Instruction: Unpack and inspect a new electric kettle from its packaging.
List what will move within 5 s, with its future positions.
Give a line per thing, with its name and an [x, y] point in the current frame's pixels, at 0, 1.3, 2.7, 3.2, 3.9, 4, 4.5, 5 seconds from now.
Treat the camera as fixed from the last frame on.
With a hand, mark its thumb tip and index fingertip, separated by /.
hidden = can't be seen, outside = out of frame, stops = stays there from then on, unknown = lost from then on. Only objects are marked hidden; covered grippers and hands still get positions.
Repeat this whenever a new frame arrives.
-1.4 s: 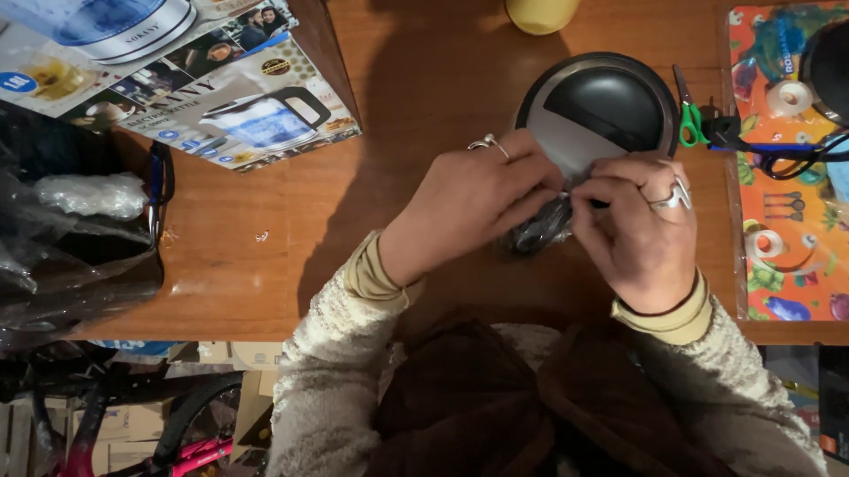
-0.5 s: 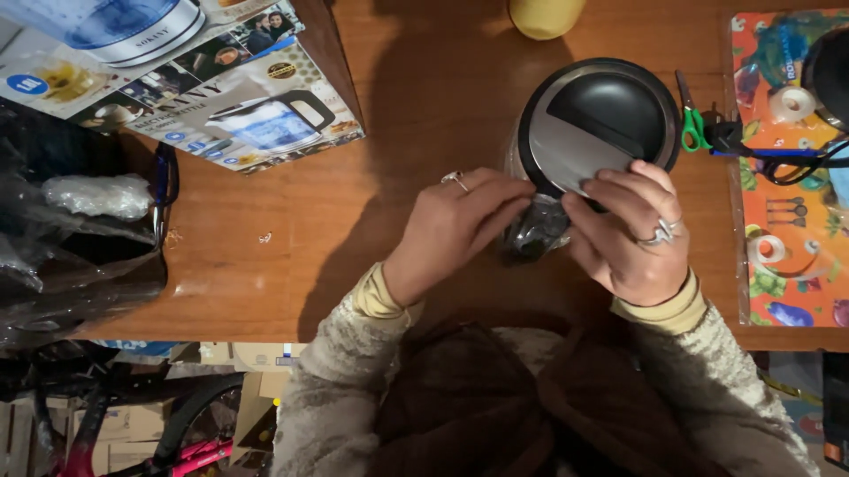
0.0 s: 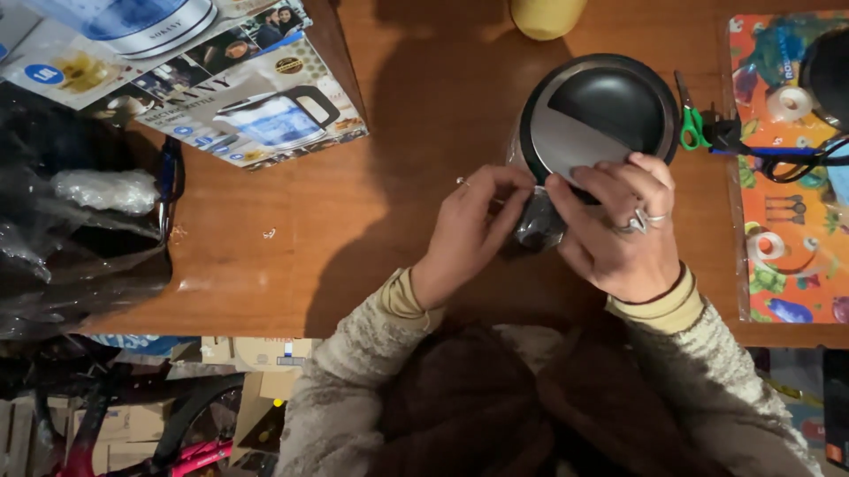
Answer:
glass electric kettle with black and silver lid: [590, 139] [597, 145] [495, 109] [428, 49] [428, 45] [434, 44] outside outside
yellowish roll of plastic wrap: [547, 16] [547, 16] [547, 16] [547, 16] [547, 16] [547, 16] [547, 16] outside
left hand: [523, 195]/[523, 181] [538, 237]/[524, 179] [414, 127]/[400, 73] [348, 29]/outside [427, 49]/outside [425, 49]/outside [476, 98]/[475, 61] [466, 133]/[463, 103]
right hand: [576, 228]/[552, 187] [652, 181]/[665, 107] [514, 240]/[558, 146] [460, 212]/[473, 116] [536, 126]/[561, 70] [559, 115]/[589, 61] outside outside

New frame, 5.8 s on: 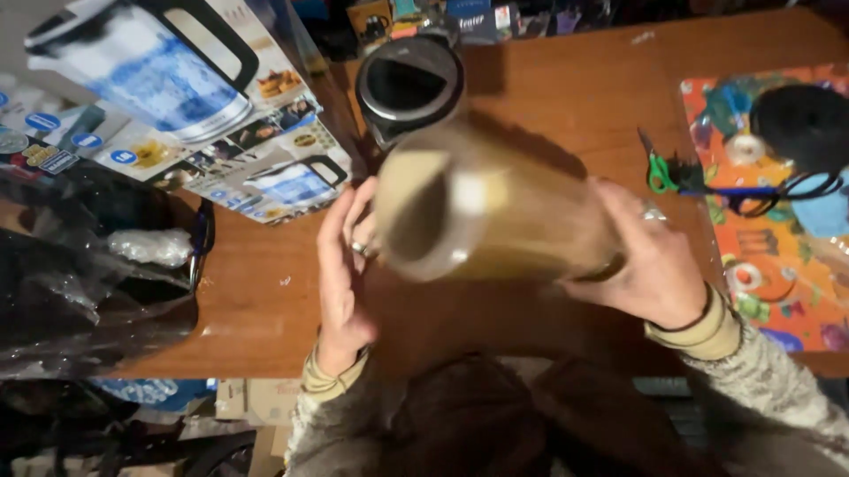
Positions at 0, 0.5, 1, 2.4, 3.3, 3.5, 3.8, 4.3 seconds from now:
glass electric kettle with black and silver lid: [411, 90] [411, 90] [415, 125] [521, 187] stops
yellowish roll of plastic wrap: [497, 212] [521, 287] [535, 303] [535, 284] [545, 293] [548, 298] stops
left hand: [375, 299]/[350, 191] [360, 324]/[351, 269] [421, 172]/[356, 107] [411, 282]/[392, 223] [414, 281]/[412, 278] [415, 279]/[413, 277] [417, 280]/[414, 278] [412, 277]/[409, 274]
right hand: [565, 279]/[596, 178] [530, 324]/[491, 250] [545, 352]/[503, 266] [673, 304]/[681, 225] [665, 320]/[675, 256] [627, 335]/[633, 279] [539, 332]/[540, 301] [549, 313]/[531, 290]

